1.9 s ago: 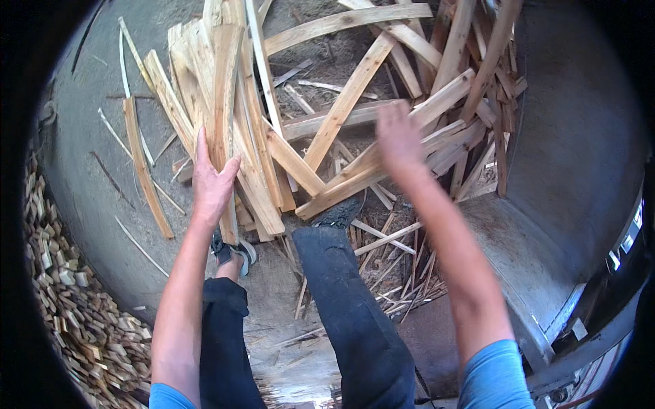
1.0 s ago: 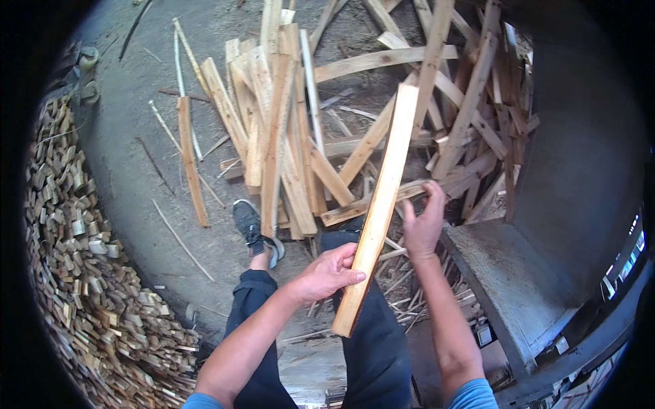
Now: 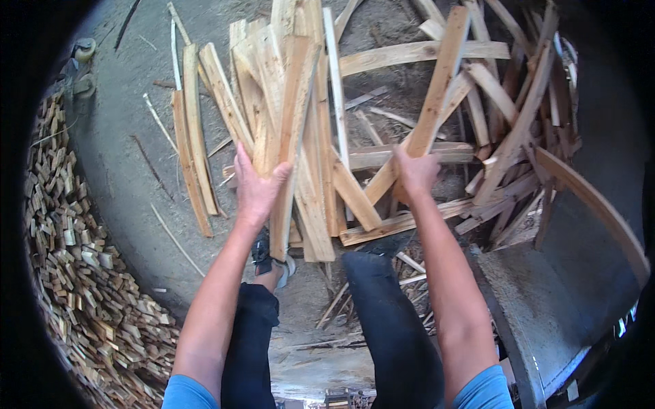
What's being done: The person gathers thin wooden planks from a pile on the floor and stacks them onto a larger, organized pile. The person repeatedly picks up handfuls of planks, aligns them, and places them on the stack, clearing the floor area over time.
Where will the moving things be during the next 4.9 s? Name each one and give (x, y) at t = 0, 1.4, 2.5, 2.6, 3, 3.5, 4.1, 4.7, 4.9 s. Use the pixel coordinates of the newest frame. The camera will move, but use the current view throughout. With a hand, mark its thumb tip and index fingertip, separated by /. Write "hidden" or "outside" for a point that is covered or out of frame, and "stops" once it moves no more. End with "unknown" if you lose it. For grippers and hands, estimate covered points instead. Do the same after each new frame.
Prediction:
bundle of wooden planks: (290, 128) (290, 128) (290, 128) (290, 128) (290, 128) (282, 128) (292, 140) (304, 171) (296, 169)
knotty tan plank: (399, 162) (368, 129) (328, 102) (328, 102) (328, 102) (324, 111) hidden hidden hidden
handful of pale planks: (404, 222) (411, 246) (389, 233) (385, 235) (203, 113) (221, 114) (233, 129) (217, 171) hidden
left hand: (291, 165)/(236, 143) (387, 166)/(347, 126) (383, 283)/(363, 242) (377, 302)/(353, 254) (256, 177)/(214, 128) (240, 133)/(231, 131) (253, 143)/(266, 137) (256, 215)/(262, 173) (243, 275)/(248, 205)
right hand: (399, 151)/(427, 156) (404, 244)/(404, 246) (394, 257)/(419, 233) (385, 273)/(418, 243) (410, 101)/(419, 74) (347, 95)/(334, 116) (346, 104)/(321, 114) (368, 161)/(340, 165) (384, 199)/(357, 195)

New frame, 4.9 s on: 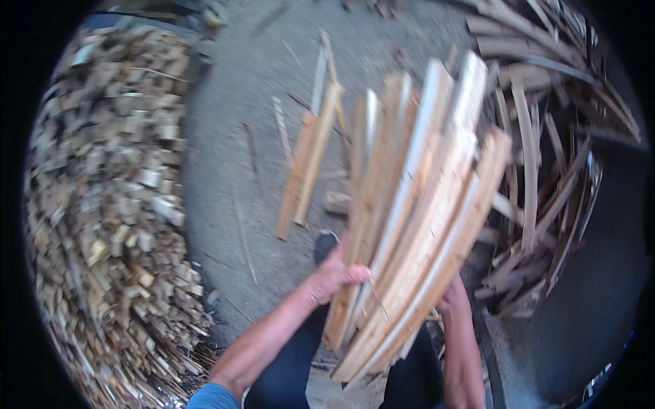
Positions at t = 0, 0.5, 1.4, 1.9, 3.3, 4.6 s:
bundle of wooden planks: (407, 220) outside hidden hidden hidden hidden
left hand: (370, 274)/(360, 230) outside/(302, 256) unknown

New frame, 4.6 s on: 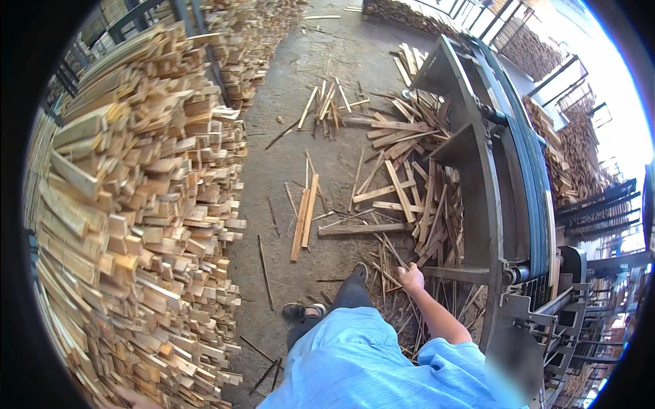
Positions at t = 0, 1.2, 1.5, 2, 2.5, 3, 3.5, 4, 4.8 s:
narrow pale plank: hidden hidden hidden hidden hidden hidden (442, 215) (416, 228) (294, 209)
left hand: (113, 384)/(96, 392) (305, 242)/(299, 235) (310, 218)/(305, 211) (302, 214)/(296, 208) (290, 283)/(286, 283) (352, 284)/(347, 282) (390, 272)/(385, 275) (414, 232)/(402, 230) (365, 239)/(353, 230)
right hand: (398, 268)/(409, 268) (409, 313)/(407, 316) (396, 318)/(396, 319) (428, 318)/(430, 320) (424, 261)/(426, 261) (422, 256)/(426, 254) (437, 224)/(440, 229) (407, 243)/(414, 249) (412, 227)/(418, 229)

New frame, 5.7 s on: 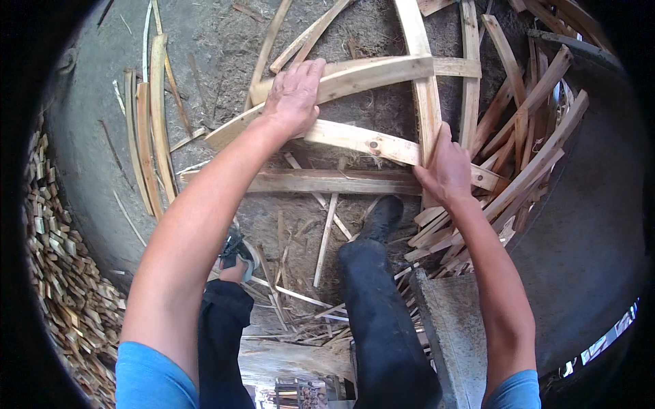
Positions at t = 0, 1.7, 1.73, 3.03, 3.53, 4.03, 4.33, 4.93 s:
long tan plank: (327, 87) (220, 122) (220, 122) (220, 122) hidden hidden hidden hidden
long pale plank: (425, 82) (246, 75) (246, 75) (246, 75) hidden hidden hidden hidden
long knotty plank: (358, 70) (368, 90) (366, 91) (261, 109) stops
orange-tinted plank: (491, 118) (454, 145) (457, 144) (244, 158) stops
thin pale wood strips: hidden (421, 62) (421, 62) (310, 125) (136, 147) (129, 150) stops
bright knotty plank: hidden hidden hidden hidden (449, 180) (449, 180) (438, 181) (390, 225)
reddish-brown plank: hidden hidden hidden (556, 197) (556, 197) (555, 191) (547, 186) (509, 171)
left hand: (313, 101)/(321, 68) (332, 132)/(335, 91) (329, 129)/(332, 89) (318, 212)/(306, 200) (160, 202)/(132, 184) (450, 237)/(448, 205) (460, 225)/(455, 210) (336, 320)/(320, 299)
right hand: (421, 167)/(445, 125) (422, 148)/(418, 150) (416, 151)/(413, 153) (290, 278)/(309, 255) (452, 217)/(457, 219) (496, 193)/(507, 197) (490, 196)/(504, 202) (442, 244)/(454, 223)

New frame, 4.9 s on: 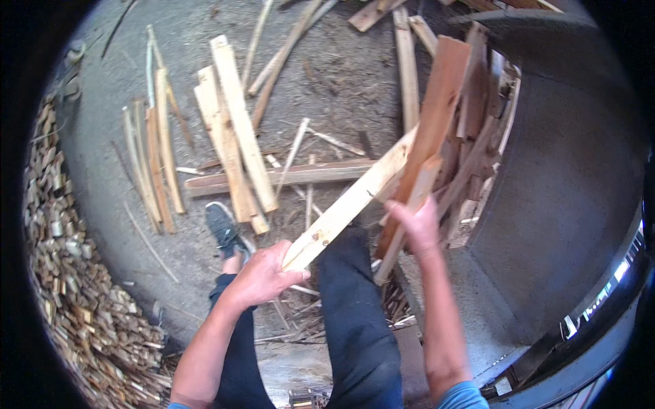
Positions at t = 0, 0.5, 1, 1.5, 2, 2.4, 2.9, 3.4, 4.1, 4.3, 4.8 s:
bright knotty plank: (353, 199) (277, 155) (274, 150) (274, 150) (274, 150) (274, 150) (274, 150) hidden hidden hidden hidden
reddish-brown plank: (430, 133) (361, 98) (280, 103) stops
yellowish wooden plank: hidden hidden (418, 166) (418, 166) (418, 166) (354, 112) (238, 181) (255, 182) (247, 132) (247, 132) hidden
orange-brown plank: hidden hidden (441, 117) (447, 119) (469, 142) (327, 190) (323, 173) (310, 117) stops
thick pale plank: hidden hidden hidden hidden hidden hidden (399, 151) (399, 151) (412, 157) (415, 159) (404, 175)
light knotty plank: hidden hidden hidden hidden hidden (393, 82) (393, 82) (393, 82) (393, 82) (393, 82) (394, 148)
left hand: (310, 271)/(297, 256) (262, 236)/(265, 237) (264, 237)/(250, 216) (344, 242)/(338, 223) (366, 224)/(359, 204) (390, 215)/(380, 182) (240, 154)/(245, 161) (242, 152)/(264, 171) (306, 145)/(295, 112) (367, 117)/(391, 93) (348, 193)/(341, 180)
right hand: (391, 203)/(404, 190) (342, 86)/(354, 99) (353, 158)/(372, 133) (436, 132)/(484, 120) (460, 147)/(493, 126) (344, 170)/(399, 122) (309, 158)/(317, 160) (282, 101)/(320, 97) (402, 160)/(428, 164) (389, 172)/(411, 180) (357, 211)/(357, 215)

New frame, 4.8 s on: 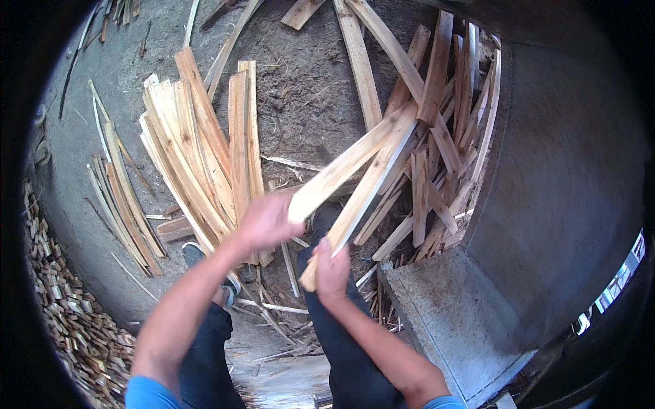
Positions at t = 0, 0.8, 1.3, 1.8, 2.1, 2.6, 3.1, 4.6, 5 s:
thick pale plank: (363, 194) (226, 168) (226, 168) (226, 168) (226, 168) (226, 168) (226, 168) hidden hidden
light knotty plank: (348, 164) (209, 162) (209, 162) (209, 162) (209, 162) (209, 162) (209, 162) hidden hidden
pair of light planks: (436, 70) (439, 68) (270, 168) (196, 180) (195, 160) (195, 160) hidden hidden hidden
pinkish-brown plank: (407, 77) (407, 77) (407, 77) (383, 108) (349, 104) (240, 212) (177, 172) hidden hidden
straight pale plank: (358, 61) (358, 61) (358, 61) (358, 61) (358, 61) (221, 185) (154, 173) hidden hidden
wide knotty plank: hidden hidden hidden hidden hidden hidden hidden (218, 244) (192, 218)
orange-streaked plank: hidden hidden hidden hidden hidden hidden hidden (268, 205) (239, 204)
left hand: (303, 226)/(296, 209) (275, 242)/(249, 214) (292, 190)/(293, 186) (210, 214)/(180, 198) (235, 223)/(201, 194) (271, 222)/(273, 215) (199, 225)/(170, 206) (201, 223)/(234, 212) (185, 192)/(187, 192)
right hand: (321, 239)/(324, 242) (401, 103)/(426, 100) (283, 242)/(301, 204) (349, 132)/(391, 131) (324, 130)/(353, 127) (250, 275)/(274, 259) (416, 158)/(426, 153) (284, 248)/(279, 221) (259, 243)/(270, 209)

